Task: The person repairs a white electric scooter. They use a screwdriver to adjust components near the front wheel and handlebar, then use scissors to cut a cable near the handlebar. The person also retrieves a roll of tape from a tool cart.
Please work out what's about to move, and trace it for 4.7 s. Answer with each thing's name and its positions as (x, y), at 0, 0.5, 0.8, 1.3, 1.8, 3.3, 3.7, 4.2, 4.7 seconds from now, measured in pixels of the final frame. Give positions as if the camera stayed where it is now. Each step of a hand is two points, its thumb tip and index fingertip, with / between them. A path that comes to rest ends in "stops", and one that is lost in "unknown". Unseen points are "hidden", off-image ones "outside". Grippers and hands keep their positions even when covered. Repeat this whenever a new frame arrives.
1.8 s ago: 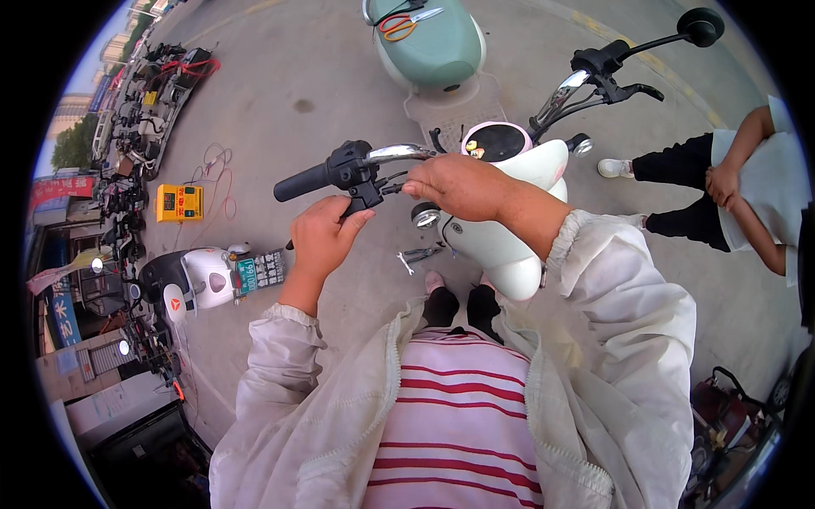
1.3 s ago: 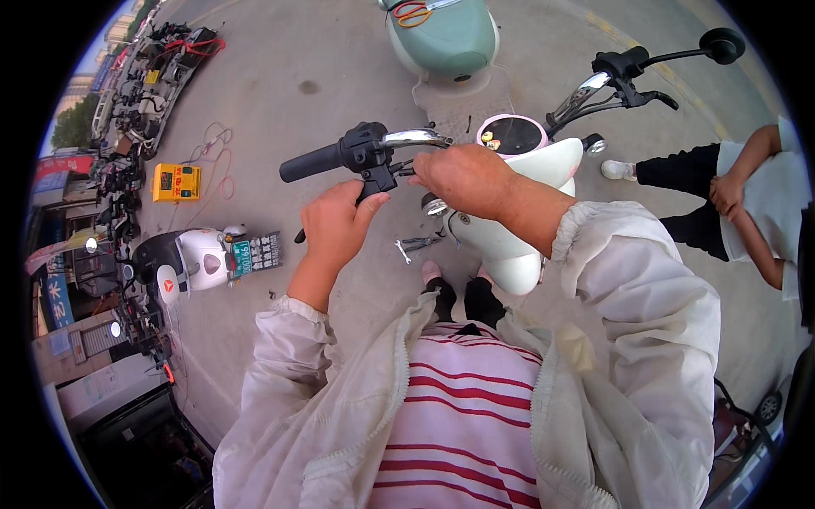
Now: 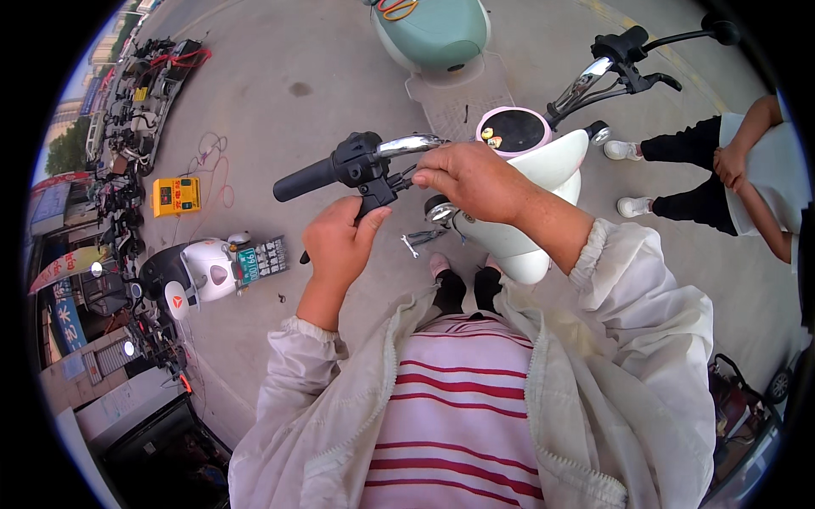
white electric scooter: (509, 178) (512, 181) (516, 177) (510, 176) (515, 187) (466, 229) (461, 228) (450, 227) (454, 228)
left hand: (387, 210)/(364, 212) (387, 209)/(360, 214) (383, 216)/(359, 219) (390, 197)/(358, 157) (409, 174)/(414, 136) (496, 282)/(473, 275) (482, 285)/(461, 279) (497, 259)/(491, 265) (492, 263)/(488, 268)
right hand: (419, 178)/(428, 181) (401, 188)/(418, 192) (423, 187)/(428, 177) (587, 152)/(574, 158) (570, 313)/(563, 316) (494, 245)/(492, 245) (492, 249)/(492, 246) (490, 244)/(489, 241) (494, 254)/(493, 252)

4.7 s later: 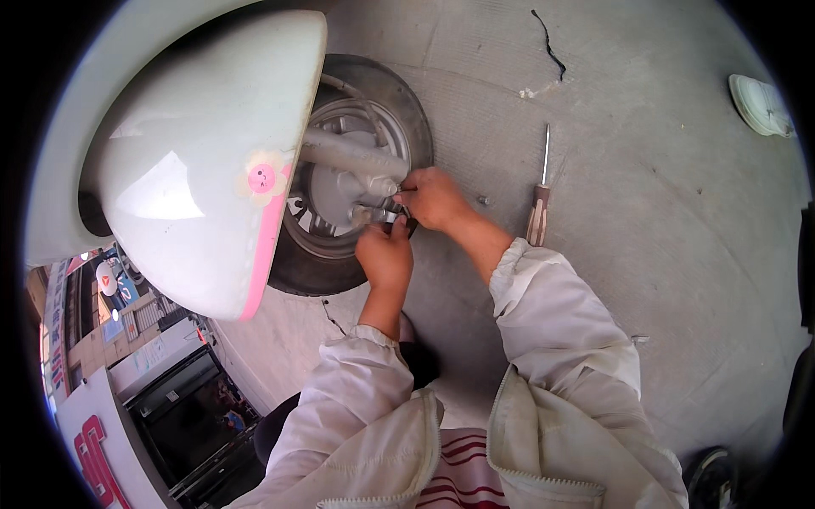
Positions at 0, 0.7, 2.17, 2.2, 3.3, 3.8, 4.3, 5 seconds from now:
white electric scooter: (210, 159) (200, 166) (199, 144) (195, 143) (204, 135) stops
small metal brake adjuster nut: (639, 338) (639, 338) (437, 208) (427, 213) (403, 218) stops
left hand: (400, 219)/(395, 230) (397, 232)/(391, 238) (396, 197)/(396, 217) (393, 198)/(394, 219) (391, 198)/(399, 217) (391, 198)/(400, 216) (391, 198)/(398, 213) (390, 196)/(396, 210)
right hand: (395, 197)/(404, 194) (389, 199)/(394, 201) (434, 204)/(438, 200) (426, 206)/(428, 204) (396, 210)/(404, 205) (399, 209)/(401, 206) (398, 209)/(404, 208) (397, 210)/(409, 202)

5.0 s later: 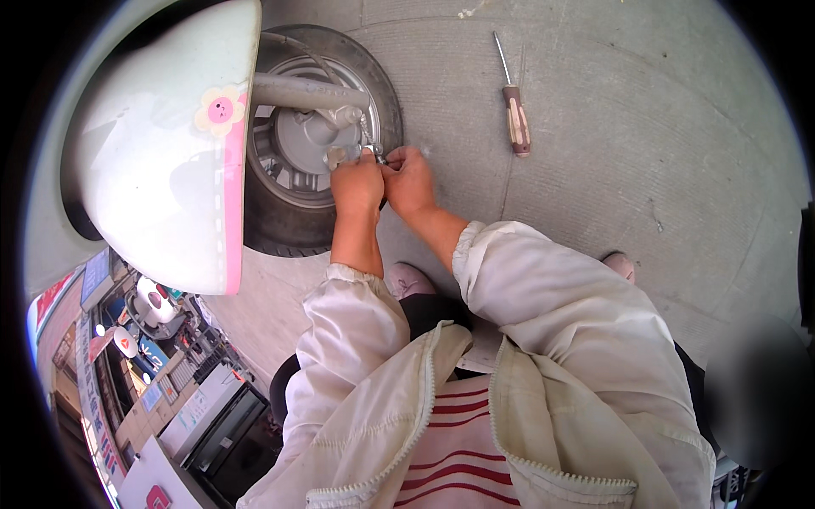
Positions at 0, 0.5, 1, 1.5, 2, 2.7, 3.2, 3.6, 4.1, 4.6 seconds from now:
white electric scooter: (172, 146) (169, 144) (169, 144) (168, 145) (166, 142) (167, 148) (164, 148) (174, 155) (195, 157) (192, 156)
left hand: (367, 150)/(378, 164) (367, 151)/(380, 166) (366, 152)/(379, 168) (367, 152)/(379, 167) (365, 151)/(374, 167) (374, 164)/(340, 156) (360, 161)/(296, 107) (360, 155)/(298, 106) (369, 150)/(305, 108) (369, 149)/(306, 107)
right hand: (378, 163)/(389, 153) (380, 166)/(389, 159) (378, 166)/(385, 168) (382, 165)/(388, 161) (384, 154)/(385, 149) (351, 126)/(371, 121) (353, 131)/(366, 125) (374, 164)/(386, 161) (380, 160)/(390, 161) (382, 159)/(401, 151)

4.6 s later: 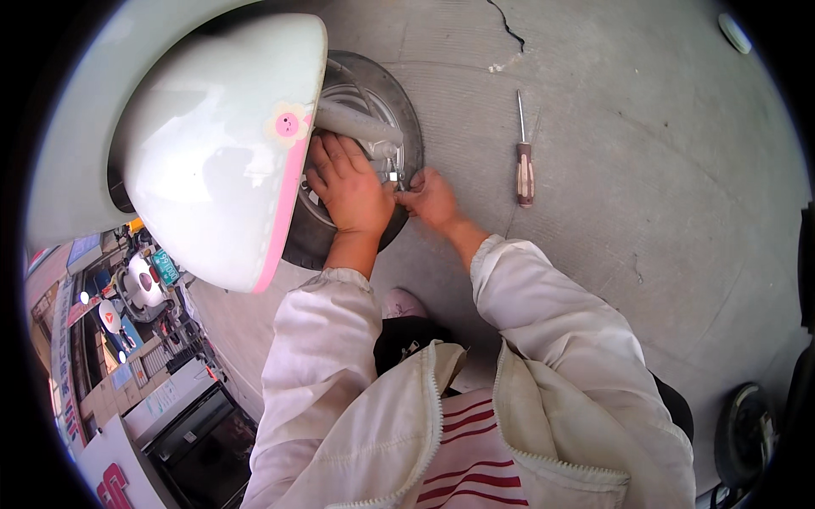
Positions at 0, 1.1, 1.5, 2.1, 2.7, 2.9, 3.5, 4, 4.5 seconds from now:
right hand: (399, 190)/(415, 185) (407, 192)/(425, 183) (408, 199)/(432, 180) (406, 198)/(429, 177) (408, 193)/(433, 172) (415, 188)/(444, 167) (416, 184)/(441, 168) (411, 181)/(403, 188) (413, 172)/(406, 184)

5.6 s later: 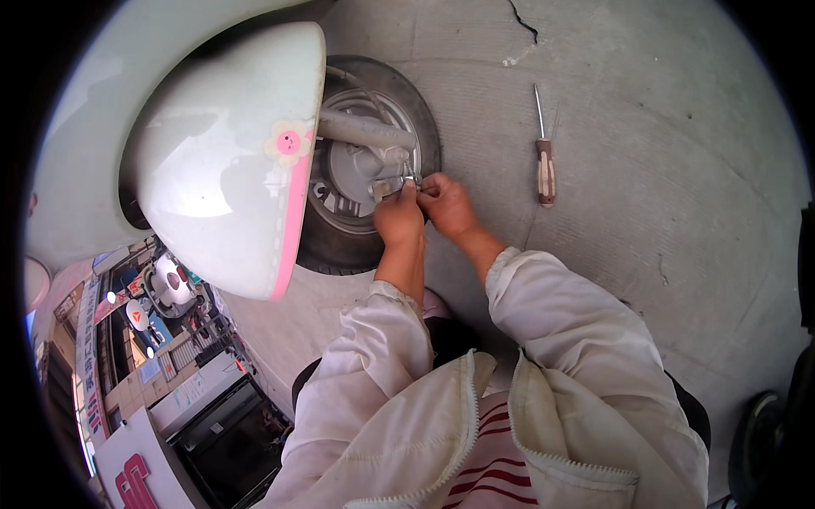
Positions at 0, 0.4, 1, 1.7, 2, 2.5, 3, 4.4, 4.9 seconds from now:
right hand: (413, 192)/(420, 189) (421, 193)/(426, 196) (420, 185)/(423, 189) (421, 185)/(419, 182) (422, 184)/(418, 182) (422, 182)/(417, 185) (430, 177)/(425, 179) outside (220, 508)/(237, 492)

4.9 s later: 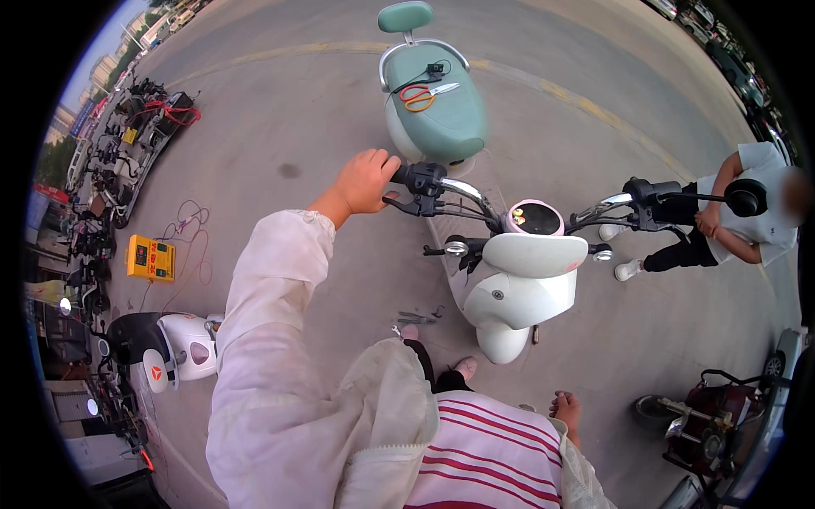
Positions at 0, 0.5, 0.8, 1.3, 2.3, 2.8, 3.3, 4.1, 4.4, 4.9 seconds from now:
white electric scooter: (503, 248) (513, 255) (520, 259) (480, 254) (500, 280) stops
left hand: (393, 196)/(395, 166) (397, 209)/(399, 159) (382, 185)/(384, 149) (307, 169)/(311, 130) (517, 286)/(525, 290) (510, 284)/(514, 286) (503, 285)/(504, 285) (512, 290)/(513, 291) (503, 285)/(503, 285) (499, 280)/(502, 283)
right hand: (560, 392)/(553, 393) (495, 378)/(488, 380) (495, 421)/(488, 423) (514, 380)/(513, 377) (488, 340)/(490, 340) stops

